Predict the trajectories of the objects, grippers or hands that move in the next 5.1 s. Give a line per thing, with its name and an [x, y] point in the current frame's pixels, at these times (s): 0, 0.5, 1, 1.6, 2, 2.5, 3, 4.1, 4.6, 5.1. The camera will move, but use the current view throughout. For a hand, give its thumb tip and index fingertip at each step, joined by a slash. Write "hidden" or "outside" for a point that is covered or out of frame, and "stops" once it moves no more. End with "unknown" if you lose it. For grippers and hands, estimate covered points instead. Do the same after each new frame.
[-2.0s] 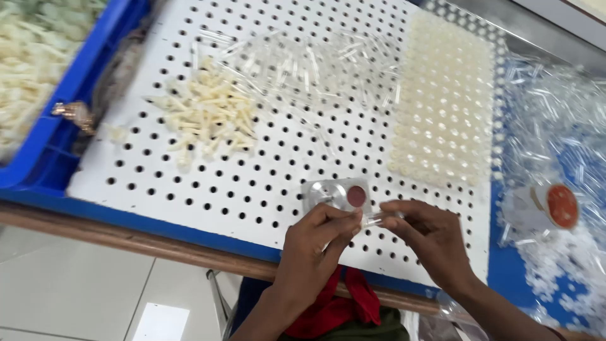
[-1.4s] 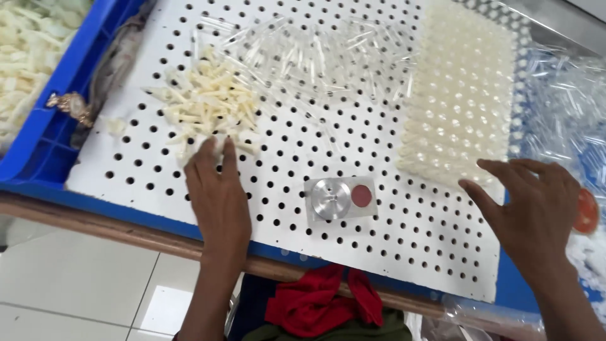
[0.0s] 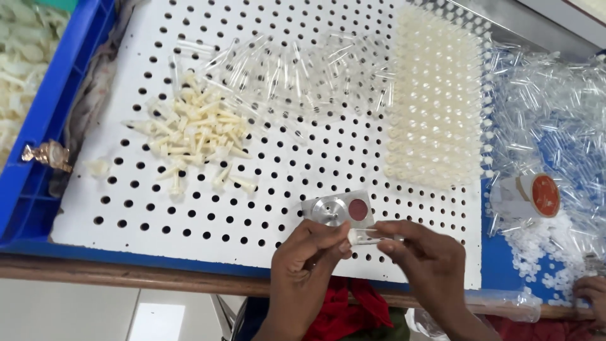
clear plastic tube: [376, 236] [460, 195] hidden hidden hidden hidden hidden hidden hidden hidden
clear plastic tube: hidden hidden hidden [378, 191] [362, 197] [371, 232] [458, 202] hidden hidden hidden
cream plastic spike: [243, 184] [243, 184] [264, 196] [289, 211] [304, 221] [353, 236] hidden hidden hidden hidden
clear plastic tube: hidden hidden hidden hidden hidden hidden hidden [367, 179] [350, 206] [362, 226]
cream plastic spike: hidden hidden hidden hidden hidden hidden hidden [247, 224] [294, 232] [347, 234]
left hand: [347, 246]/[352, 225] [280, 221]/[291, 191] [232, 215]/[249, 175] [280, 223]/[269, 220] [296, 238]/[301, 219] [342, 242]/[344, 231] [277, 213]/[277, 189] [252, 218]/[252, 206] [288, 242]/[289, 232] [342, 243]/[341, 224]
right hand: [383, 245]/[381, 227] [460, 204]/[466, 191] [381, 175]/[379, 159] [381, 201]/[374, 184] [367, 215]/[364, 188] [376, 244]/[377, 226] [460, 211]/[464, 198] [369, 185]/[361, 172] [355, 215]/[350, 196] [370, 234]/[363, 219]

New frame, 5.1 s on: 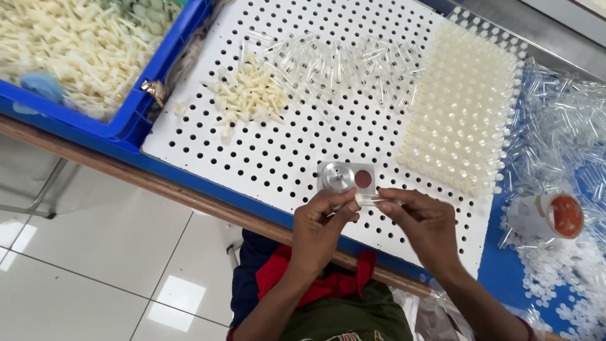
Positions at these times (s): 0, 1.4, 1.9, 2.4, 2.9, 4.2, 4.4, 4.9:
clear plastic tube: hidden hidden [336, 96] [349, 143] [375, 169] [366, 207] [376, 208] hidden
cream plastic spike: hidden hidden hidden hidden hidden [350, 208] [360, 213] hidden
left hand: [353, 205]/[356, 190] [319, 299]/[313, 282] unknown
right hand: [383, 207]/[379, 194] [323, 112]/[326, 102] [333, 104]/[334, 93] [354, 153]/[351, 139] [381, 180]/[377, 162] [369, 211]/[368, 200] [383, 210]/[381, 193] [404, 178]/[406, 165]

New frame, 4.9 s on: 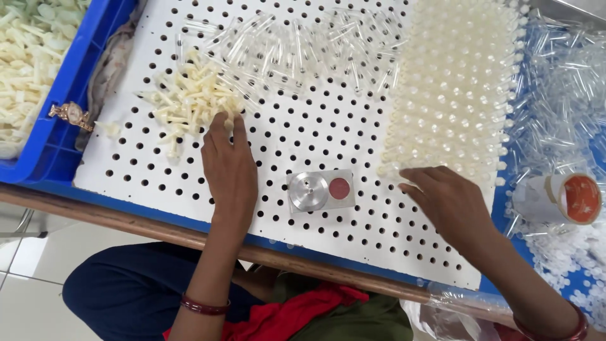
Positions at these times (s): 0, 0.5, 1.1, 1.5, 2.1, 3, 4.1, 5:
clear plastic tube: hidden hidden hidden [363, 181] [377, 190] hidden hidden hidden
clear plastic tube: hidden hidden hidden hidden hidden hidden [335, 145] [333, 202]
left hand: [235, 149]/[235, 116] [249, 167]/[247, 157] [257, 229]/[262, 215] [261, 225]/[270, 198] [319, 218]/[318, 200] [238, 126]/[214, 92] [229, 133]/[224, 116] [301, 218]/[302, 201]
right hand: [403, 191]/[405, 175] [314, 103]/[301, 89] [314, 132]/[289, 125] [377, 188]/[372, 169] [379, 202]/[380, 179] [421, 187]/[424, 173] [323, 156]/[324, 130] [336, 212]/[334, 194]

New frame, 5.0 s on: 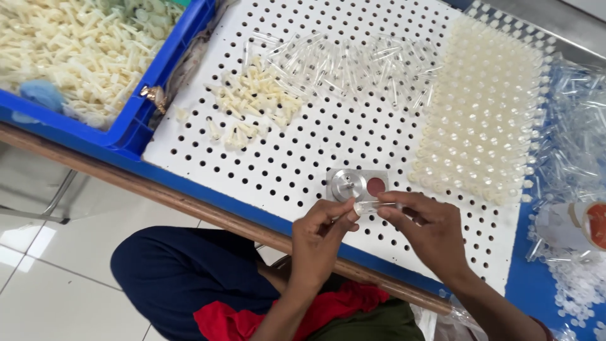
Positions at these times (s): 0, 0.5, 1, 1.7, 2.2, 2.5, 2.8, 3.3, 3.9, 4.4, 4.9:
clear plastic tube: [379, 205] [432, 204] hidden hidden hidden hidden hidden hidden hidden hidden hidden
cream plastic spike: [358, 207] [400, 202] hidden hidden hidden hidden hidden hidden hidden hidden hidden
clear plastic tube: hidden hidden hidden hidden hidden hidden hidden hidden [397, 184] [412, 194] [403, 207]
cream plastic spike: hidden hidden hidden hidden hidden hidden hidden hidden hidden [369, 203] [388, 209]
left hand: [350, 214]/[352, 200] [304, 162]/[304, 137] [208, 150]/[189, 136] [10, 244]/[36, 238] unknown
right hand: [382, 213]/[379, 198] [440, 213]/[441, 199] [470, 203]/[477, 188] [440, 201]/[443, 182] [423, 202]/[425, 188] [377, 165]/[377, 152] [301, 98]/[297, 88] [349, 128]/[339, 107] [400, 194]/[398, 173] [414, 204]/[414, 190] [408, 211]/[400, 198]

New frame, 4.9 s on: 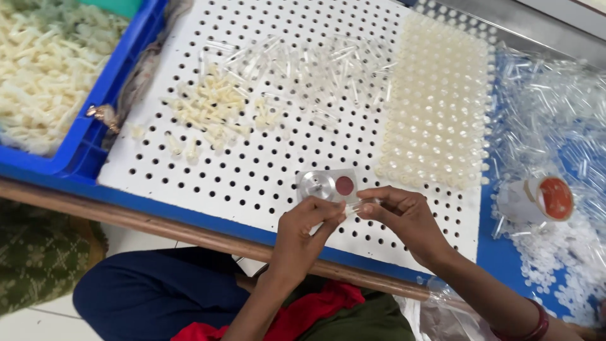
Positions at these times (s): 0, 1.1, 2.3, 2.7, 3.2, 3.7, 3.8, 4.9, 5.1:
clear plastic tube: hidden [354, 146] [347, 218] [453, 198] hidden hidden hidden hidden hidden
clear plastic tube: hidden hidden [323, 128] [323, 128] [323, 128] [362, 146] [363, 169] [369, 202] [387, 202]
cream plastic spike: hidden hidden hidden hidden hidden hidden hidden [352, 204] [369, 206]
left hand: [340, 220]/[344, 209] [243, 160]/[245, 138] [324, 231]/[325, 223] [280, 197]/[280, 183] [257, 158]/[264, 130] [247, 157]/[250, 137] [248, 153]/[248, 133] [347, 213]/[350, 199] [364, 224]/[366, 203]
right hand: [368, 209]/[360, 197] [345, 155]/[350, 122] [350, 226]/[343, 214] [458, 209]/[465, 198] [433, 184]/[443, 166] [352, 156]/[348, 125] [362, 180]/[362, 158] [378, 211]/[378, 198] [392, 206]/[387, 194]

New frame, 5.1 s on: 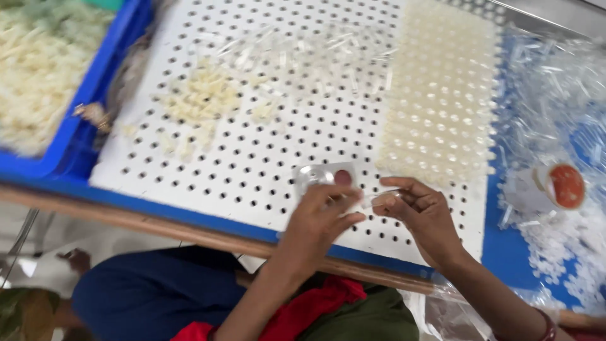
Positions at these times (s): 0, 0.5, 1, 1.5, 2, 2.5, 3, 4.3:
clear plastic tube: [383, 196] [474, 180] hidden hidden hidden hidden hidden hidden
clear plastic tube: hidden hidden hidden [319, 135] [346, 179] [346, 181] [366, 198] hidden
cream plastic spike: hidden hidden hidden hidden hidden [316, 203] [346, 199] hidden
left hand: [359, 219]/[360, 198] [251, 128]/[250, 110] [240, 128]/[241, 113] [246, 219]/[246, 209] [251, 237]/[257, 218] [310, 215]/[309, 207] [336, 204]/[342, 192] [241, 178]/[253, 167]
right hand: [388, 200]/[383, 187] [465, 186]/[473, 177] [433, 178]/[443, 158] [311, 137]/[313, 132] [357, 187]/[350, 170] [351, 194]/[344, 171] [367, 205]/[365, 191] [345, 96]/[347, 89]

